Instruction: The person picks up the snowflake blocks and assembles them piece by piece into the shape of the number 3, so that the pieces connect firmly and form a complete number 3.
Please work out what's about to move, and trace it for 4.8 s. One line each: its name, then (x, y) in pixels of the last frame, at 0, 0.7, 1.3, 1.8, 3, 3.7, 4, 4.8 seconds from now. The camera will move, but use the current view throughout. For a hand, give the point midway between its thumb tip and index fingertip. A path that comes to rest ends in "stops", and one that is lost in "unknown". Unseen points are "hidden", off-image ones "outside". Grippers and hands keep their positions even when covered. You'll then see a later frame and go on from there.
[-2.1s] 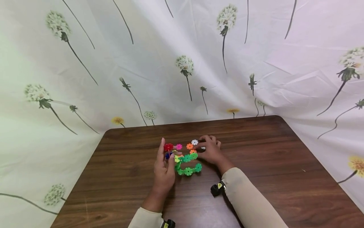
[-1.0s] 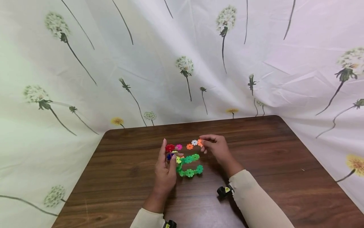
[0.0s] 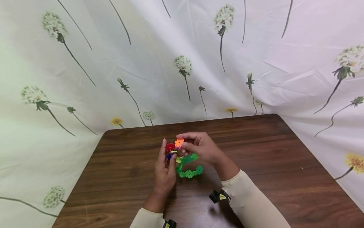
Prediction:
multicolored snowflake block assembly: (179, 161) (180, 163) (177, 167) (177, 168) (173, 168) (169, 170) (170, 170) (169, 167)
orange snowflake block: (179, 143) (180, 144) (177, 147) (178, 149) (171, 149) (165, 152) stops
left hand: (163, 147) (167, 149) (163, 148) (163, 148) (162, 150) (158, 152) stops
right hand: (172, 141) (171, 143) (168, 145) (167, 148) (176, 138) (175, 145) (173, 151) (171, 157)

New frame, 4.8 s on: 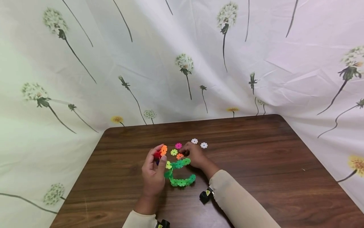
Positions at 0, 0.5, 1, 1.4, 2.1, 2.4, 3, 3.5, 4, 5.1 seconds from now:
orange snowflake block: (180, 156) (180, 156) (183, 153) (184, 147) (181, 141) (180, 141) (176, 146) (174, 149) stops
right hand: (172, 156) (175, 156) (172, 152) (176, 147) (173, 139) (171, 140) (166, 146) stops

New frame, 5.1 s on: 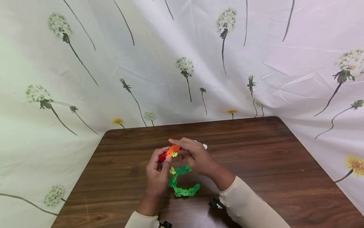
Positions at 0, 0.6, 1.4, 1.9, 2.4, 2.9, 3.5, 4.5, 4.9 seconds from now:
right hand: (167, 147) (182, 137) (187, 138) (187, 140) (185, 143) (181, 146) (181, 147) (182, 144) (179, 143)

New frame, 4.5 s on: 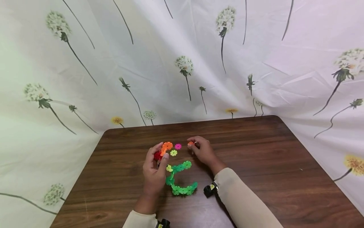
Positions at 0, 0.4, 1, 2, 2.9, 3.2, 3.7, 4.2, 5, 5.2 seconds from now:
multicolored snowflake block assembly: (169, 169) (170, 170) (171, 170) (171, 170) (169, 173) (168, 173) (168, 163) (165, 160) stops
orange snowflake block: (164, 149) (165, 149) (165, 149) (164, 150) (162, 152) (161, 151) (159, 141) (156, 141) stops
orange snowflake block: (168, 146) (170, 145) (170, 145) (169, 146) (167, 148) (165, 148) (163, 139) (159, 137) (159, 139) (160, 140)
orange snowflake block: (191, 144) (188, 141) (180, 140) (177, 145) (173, 147) (171, 147) (168, 137) (165, 135) (165, 137) (165, 138)
left hand: (158, 149) (159, 149) (159, 148) (159, 149) (159, 149) (157, 149) (155, 140) stops
right hand: (181, 143) (178, 142) (171, 140) (168, 144) (164, 146) (166, 141) (174, 139) (179, 135) (191, 131) (192, 133)

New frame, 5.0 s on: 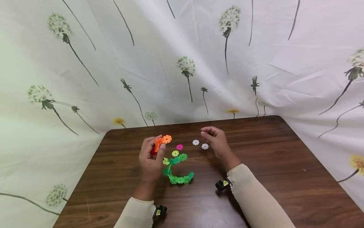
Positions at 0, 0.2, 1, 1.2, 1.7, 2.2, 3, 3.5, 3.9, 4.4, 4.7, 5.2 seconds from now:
orange snowflake block: (161, 141) (162, 141) (163, 142) (162, 141) (162, 142) (163, 142) (164, 142) (165, 143) stops
orange snowflake block: (167, 139) (168, 140) (168, 140) (168, 140) (168, 141) (169, 140) (169, 140) (171, 141) stops
white snowflake block: (205, 146) (205, 146) (205, 146) (206, 146) (205, 145) (203, 141) (191, 135) (183, 137) (181, 140) stops
left hand: (156, 141) (155, 141) (157, 142) (157, 142) (157, 143) (157, 142) (159, 143) stops
right hand: (193, 132) (194, 134) (196, 144) (196, 146) (196, 146) (194, 139) (183, 135) (176, 138) (173, 140) (171, 142) (171, 142) (174, 136)

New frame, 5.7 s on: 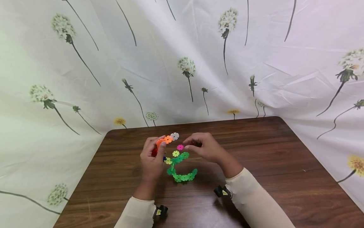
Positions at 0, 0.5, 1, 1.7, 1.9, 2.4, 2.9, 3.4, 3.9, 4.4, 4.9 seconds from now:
right hand: (177, 146) (177, 148) (177, 148) (178, 147) (178, 147) (179, 147) (191, 138) (190, 141) (189, 145) stops

